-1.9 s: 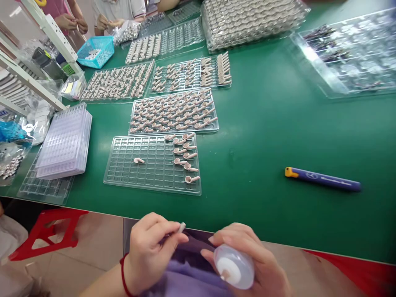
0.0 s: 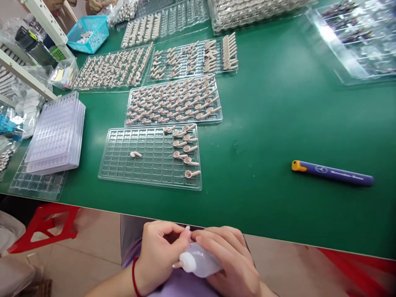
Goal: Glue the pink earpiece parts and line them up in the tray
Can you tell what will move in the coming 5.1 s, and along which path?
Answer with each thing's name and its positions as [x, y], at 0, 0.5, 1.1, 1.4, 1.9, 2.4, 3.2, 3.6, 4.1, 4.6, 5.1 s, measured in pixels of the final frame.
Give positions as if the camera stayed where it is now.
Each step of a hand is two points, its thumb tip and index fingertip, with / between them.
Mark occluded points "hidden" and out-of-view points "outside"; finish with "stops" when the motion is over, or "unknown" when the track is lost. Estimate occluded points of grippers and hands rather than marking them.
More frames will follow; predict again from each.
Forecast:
translucent glue bottle: [201, 260] [201, 259] [210, 277] [227, 274] [257, 246] [257, 245] [234, 233] [238, 246] [234, 252] stops
pink earpiece part: [187, 229] [186, 229] [194, 243] [191, 233] [182, 167] stops
pink earpiece part: [136, 154] [136, 154] [136, 154] [136, 154] [136, 154] [135, 154] [174, 209] [173, 210] [176, 208] stops
left hand: [188, 231]/[192, 244] [189, 230]/[193, 242] [191, 245]/[197, 247] [195, 237]/[187, 237] [175, 166]/[180, 172] [136, 151]/[137, 151] [169, 211]/[175, 210] stops
right hand: [203, 242]/[197, 243] [201, 241]/[195, 241] [206, 249]/[203, 256] [213, 240]/[219, 249] [222, 223]/[245, 222] [220, 225]/[242, 222] [220, 235]/[237, 213] [231, 245]/[232, 225] [224, 247]/[222, 227] stops

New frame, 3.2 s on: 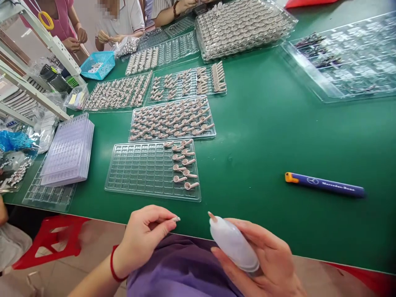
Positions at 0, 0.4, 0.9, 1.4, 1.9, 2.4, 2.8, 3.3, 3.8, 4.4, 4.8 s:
translucent glue bottle: [234, 244] [237, 256] [235, 263] [233, 263] [233, 263] [232, 263] [233, 263] [235, 264] [241, 244] [233, 244] [234, 248]
pink earpiece part: [176, 219] [175, 220] [178, 219] [178, 219] [178, 219] [178, 219] [178, 219] [178, 219] [181, 231] [212, 263] [216, 273]
left hand: [173, 222]/[178, 221] [174, 223]/[178, 222] [173, 222]/[179, 220] [173, 222]/[179, 220] [173, 222]/[178, 220] [173, 223]/[178, 220] [173, 223]/[178, 220] [173, 223]/[178, 221] [182, 235]/[186, 234] [214, 268]/[216, 274] [219, 279]/[225, 285]
right hand: [223, 247]/[234, 224] [233, 257]/[229, 235] [227, 260]/[220, 237] [226, 259]/[219, 236] [228, 260]/[220, 237] [228, 260]/[220, 235] [229, 261]/[221, 237] [229, 261]/[221, 238] [228, 250]/[227, 219] [220, 256]/[212, 238] [226, 266]/[214, 243]

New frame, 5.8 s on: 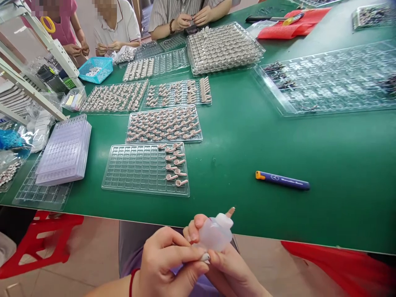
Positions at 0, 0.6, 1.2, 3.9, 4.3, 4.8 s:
translucent glue bottle: [216, 233] [212, 232] [294, 202] [264, 125] stops
pink earpiece part: [205, 258] [202, 256] [173, 188] hidden hidden hidden
clear tray partly filled with earpieces: [178, 93] [178, 93] [178, 93] [178, 93] [178, 93] [163, 91]
left hand: [205, 267]/[211, 257] [205, 263]/[207, 253] [166, 186]/[175, 191] [120, 176]/[121, 166] [123, 173]/[122, 161] [140, 95]/[138, 95]
right hand: [214, 257]/[200, 230] [210, 250]/[198, 230] [279, 200]/[268, 191] [298, 182]/[285, 174] [204, 138]/[202, 133] [188, 86]/[193, 83]

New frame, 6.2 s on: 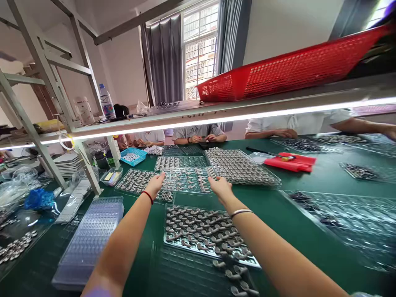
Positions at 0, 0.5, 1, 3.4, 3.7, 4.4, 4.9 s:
clear tray with a few lined-up earpieces: [201, 276] [201, 276] [201, 276] [201, 276] [201, 276] [201, 276] outside
clear tray partly filled with earpieces: [187, 180] [151, 182] [152, 182] [160, 179] stops
clear tray full of pink earpieces: [207, 233] [207, 233] [207, 233] [219, 219] [219, 206] [211, 188] [219, 189]
left hand: [169, 176]/[167, 177] [131, 176]/[131, 177] [145, 189]/[147, 192] [177, 199]/[176, 201] [186, 187]/[185, 188] [188, 174]/[186, 175] [214, 290]/[210, 263]
right hand: [214, 180]/[217, 179] [165, 175]/[168, 173] unknown

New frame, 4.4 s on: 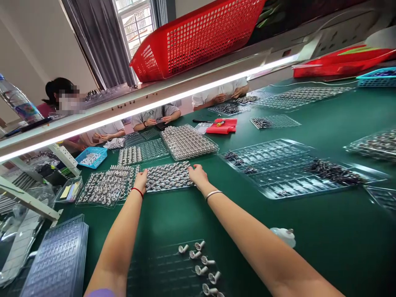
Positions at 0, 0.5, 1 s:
clear tray with a few lined-up earpieces: [173, 272] [179, 289] [174, 248]
left hand: [147, 169]/[145, 170] outside/[173, 266] outside/[182, 267]
right hand: [188, 166]/[191, 164] [234, 242]/[223, 234] outside

